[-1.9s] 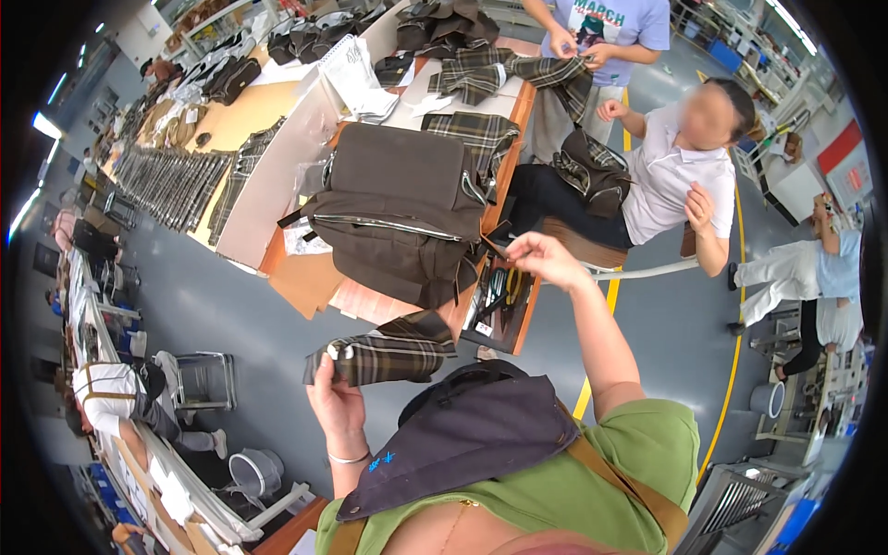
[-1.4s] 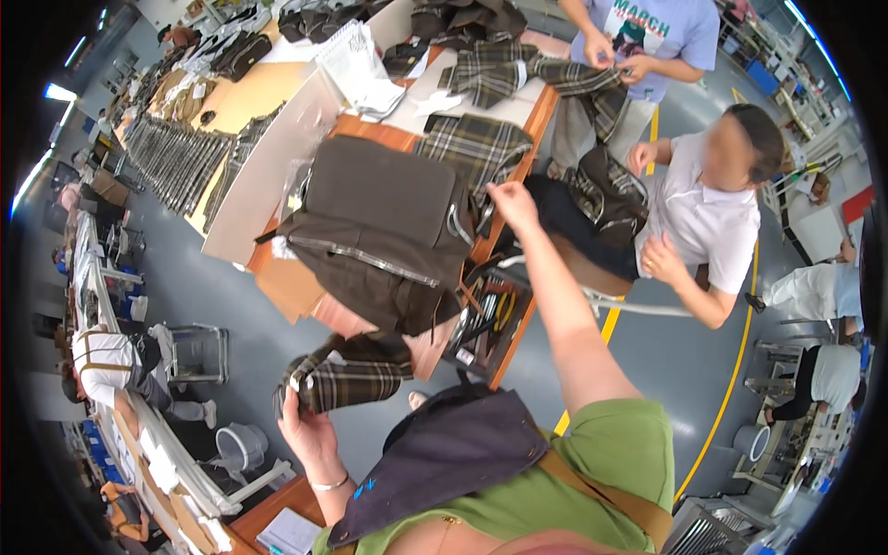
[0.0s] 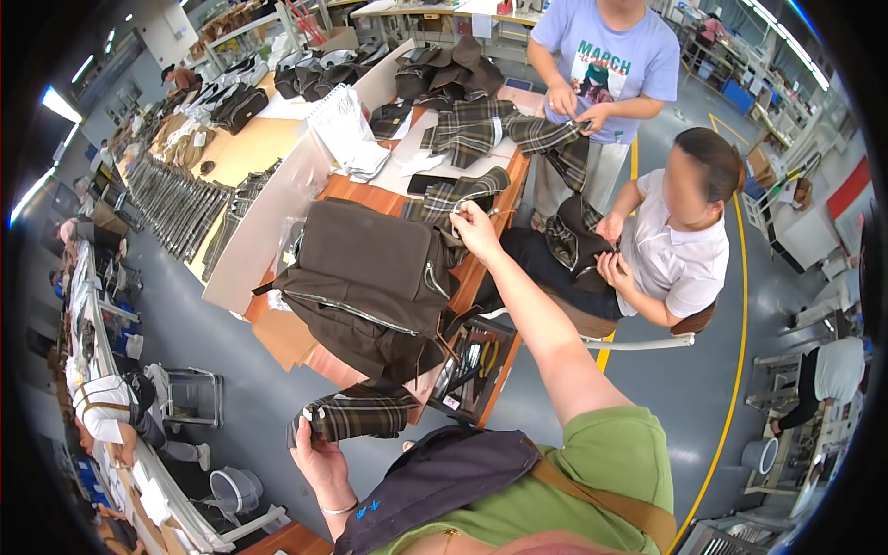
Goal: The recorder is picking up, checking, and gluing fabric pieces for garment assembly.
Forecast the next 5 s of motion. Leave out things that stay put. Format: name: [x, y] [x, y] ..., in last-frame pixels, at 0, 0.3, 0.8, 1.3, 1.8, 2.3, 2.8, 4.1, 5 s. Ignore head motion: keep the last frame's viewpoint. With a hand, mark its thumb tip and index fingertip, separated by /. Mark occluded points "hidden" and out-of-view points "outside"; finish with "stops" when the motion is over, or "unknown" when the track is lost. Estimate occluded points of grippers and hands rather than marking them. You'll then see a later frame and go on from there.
dark plaid fabric piece with white tabs: [354, 413] [354, 414] [350, 417] [326, 432] [270, 482] [267, 504] [257, 496] [274, 510] [271, 502]
dark plaid fabric piece: [455, 203] [437, 191] [541, 218] [441, 414] [279, 473] [294, 478] [306, 467] [309, 478] [319, 478]
left hand: [300, 421]/[304, 414] [302, 424]/[304, 418] [298, 426]/[300, 421] [271, 440]/[272, 435] [229, 496]/[230, 490] [231, 515]/[230, 510] [232, 506]/[231, 495] [231, 508]/[234, 502] [228, 498]/[231, 490]
right hand: [451, 216]/[457, 217] [451, 165]/[455, 165] [586, 254]/[614, 215] [465, 474]/[487, 383] [290, 506]/[263, 453] [288, 493]/[277, 457] [306, 478]/[299, 441] [307, 491]/[300, 462] [311, 488]/[309, 458]

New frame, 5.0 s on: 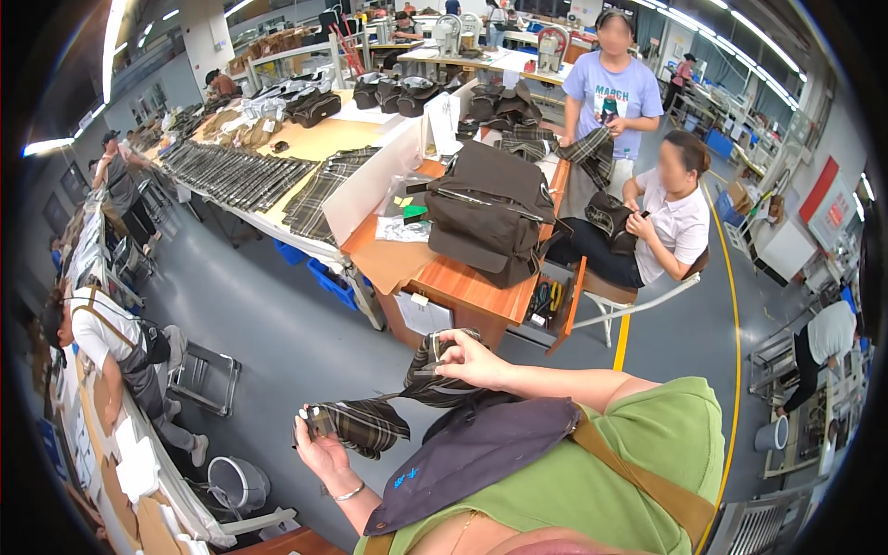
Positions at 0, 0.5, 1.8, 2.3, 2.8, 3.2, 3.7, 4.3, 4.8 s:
dark plaid fabric piece with white tabs: [358, 423] [344, 392] [257, 326] [253, 333] [271, 321] [273, 329] stops
dark plaid fabric piece: [437, 372] [427, 373] [292, 311] [297, 285] [303, 320] [307, 316] [315, 317] stops
left hand: [296, 419]/[301, 410] [309, 377]/[316, 365] [245, 330]/[251, 325] [244, 322]/[245, 324] [252, 315]/[254, 316] stops
right hand: [438, 370]/[436, 341] [433, 371]/[427, 340] [305, 298]/[306, 282] [300, 304]/[317, 285] [293, 323]/[311, 307] [303, 321]/[321, 307] [311, 323]/[327, 310] stops

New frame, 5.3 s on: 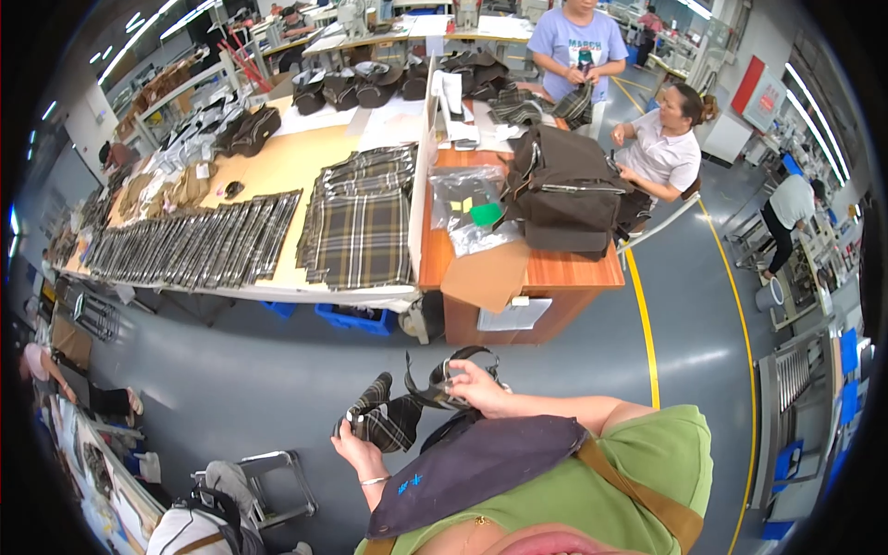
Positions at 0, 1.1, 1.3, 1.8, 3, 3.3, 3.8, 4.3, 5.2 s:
dark plaid fabric piece with white tabs: [384, 418] [355, 399] [349, 356] [396, 324] [422, 325] [422, 328] [410, 337] [387, 394] [373, 448]
dark plaid fabric piece: [444, 380] [414, 332] [420, 322] [433, 339] [453, 321] [455, 320] [450, 330] [426, 404] [412, 448]
dark plaid fabric piece: [515, 107] [515, 107] [515, 107] [515, 107] [514, 106] [528, 92] [561, 38] [538, 23] [335, 260]
left hand: [343, 420]/[341, 420] [323, 399]/[312, 392] [370, 363]/[334, 358] [400, 335]/[355, 335] [418, 341]/[376, 359] [416, 344]/[375, 361] [402, 360]/[364, 370] [384, 403]/[350, 409] [361, 453]/[332, 462]
right hand: [448, 391]/[446, 365] [426, 348]/[425, 332] [426, 350]/[425, 333] [463, 276]/[453, 267] [529, 126]/[531, 118] [539, 77]/[544, 65] outside outside [319, 188]/[292, 160]

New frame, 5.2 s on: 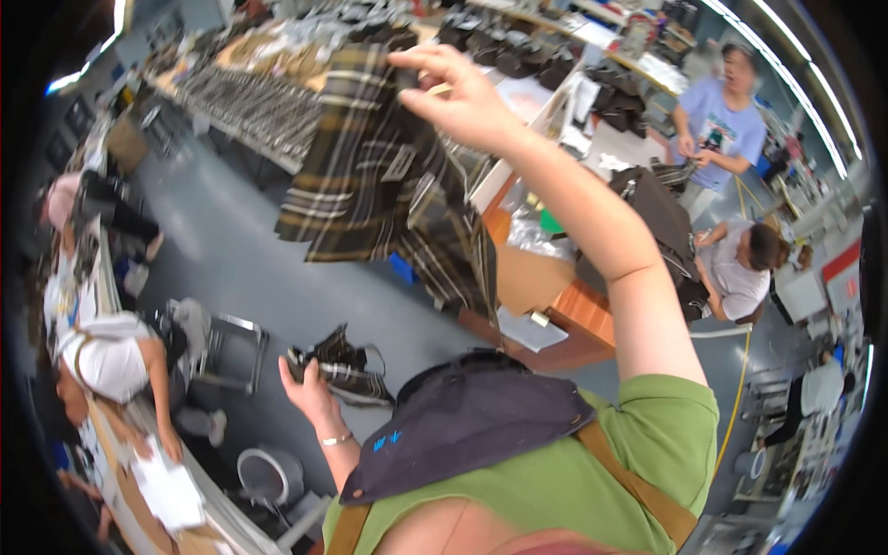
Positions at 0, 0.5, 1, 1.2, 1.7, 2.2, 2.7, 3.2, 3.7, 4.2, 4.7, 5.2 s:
dark plaid fabric piece with white tabs: [327, 364] [316, 369] [292, 363] [269, 334] [210, 262] [154, 231] [131, 194] [116, 183] [125, 144] [121, 135] [128, 112] [132, 95]
dark plaid fabric piece: [361, 386] [353, 385] [323, 373] [297, 342] [223, 276] [164, 236] [141, 191] [129, 171] [131, 144] [126, 135] [134, 111] [132, 97]
dark plaid fabric piece: [388, 173] [380, 204] [344, 248] [321, 234] [243, 206] [201, 178] [176, 150] [153, 142] [147, 121] [145, 110] [147, 93] [152, 73]
left hand: [314, 362]/[285, 355] [307, 379]/[279, 376] [285, 357]/[263, 362] [257, 332]/[238, 340] [197, 283]/[185, 297] [153, 227]/[145, 238] [131, 195]/[121, 209] [124, 168]/[117, 177] [119, 148]/[111, 155] [123, 130]/[117, 135] [123, 115]/[118, 118] [131, 92]/[127, 93]
right hand: [405, 100]/[394, 64] [372, 140]/[360, 114] [330, 195]/[321, 179] [298, 189]/[290, 182] [230, 181]/[223, 178] [199, 152]/[195, 149] [163, 139]/[160, 137] [153, 121]/[151, 119] [141, 113]/[139, 112] [146, 98]/[144, 96] [145, 86]/[144, 84] [154, 61]/[154, 58]

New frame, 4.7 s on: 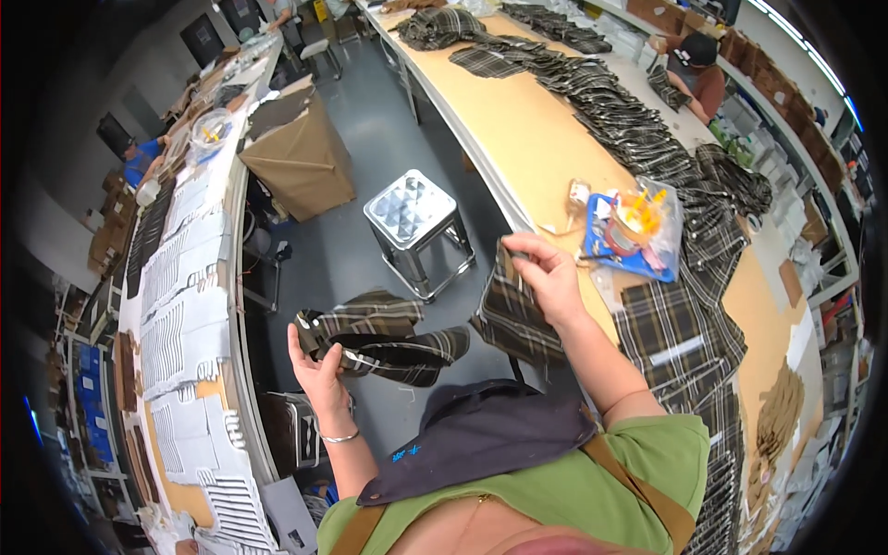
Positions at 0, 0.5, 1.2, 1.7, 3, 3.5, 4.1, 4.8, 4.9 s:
dark plaid fabric piece with white tabs: [361, 318] [362, 142] [454, 28] [468, 21] hidden hidden [524, 15] [530, 26] [521, 28]
dark plaid fabric piece: [409, 355] [367, 171] [459, 59] [471, 43] hidden hidden hidden hidden hidden
dark plaid fabric piece: [516, 312] [537, 163] [564, 81] [535, 83] [472, 59] stops
left hand: [338, 345]/[296, 319] [357, 122]/[334, 103] [444, 8]/outside [459, 2]/outside unknown
right hand: [516, 263]/[508, 242] [551, 69]/[550, 52] outside outside [518, 172]/[535, 176] [515, 169]/[533, 175] [509, 170]/[530, 176] [510, 165]/[536, 167] [516, 136]/[549, 143]

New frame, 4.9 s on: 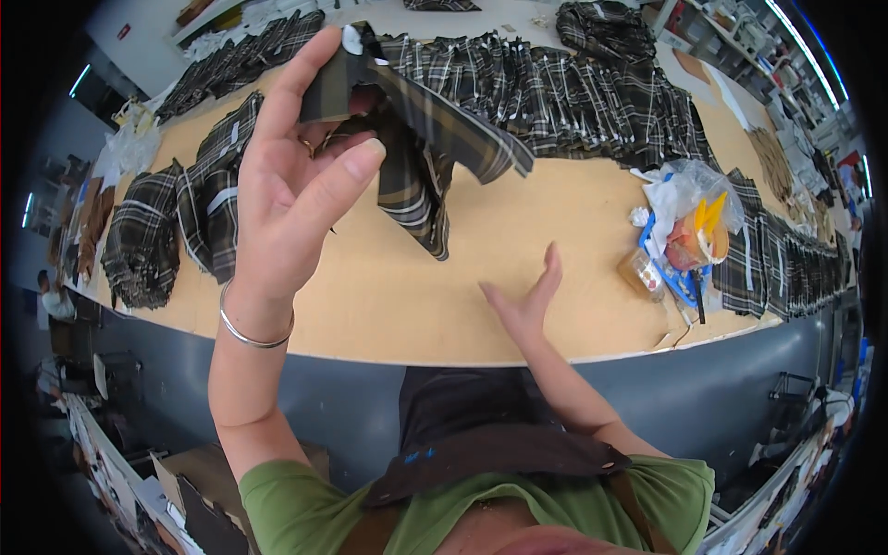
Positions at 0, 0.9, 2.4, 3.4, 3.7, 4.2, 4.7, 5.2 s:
dark plaid fabric piece with white tabs: [413, 132] [441, 251] [455, 289] stops
left hand: [368, 142]/[334, 40] [427, 338]/[414, 291] [458, 340]/[458, 332] [455, 343]/[460, 335] [449, 346]/[461, 336] [443, 352]/[457, 344] [457, 337]/[450, 324] [455, 339]/[452, 325]
right hand: [490, 283]/[552, 249] [585, 289]/[567, 277] [486, 339]/[478, 333] [484, 342]/[478, 332] [488, 346]/[476, 336] stops

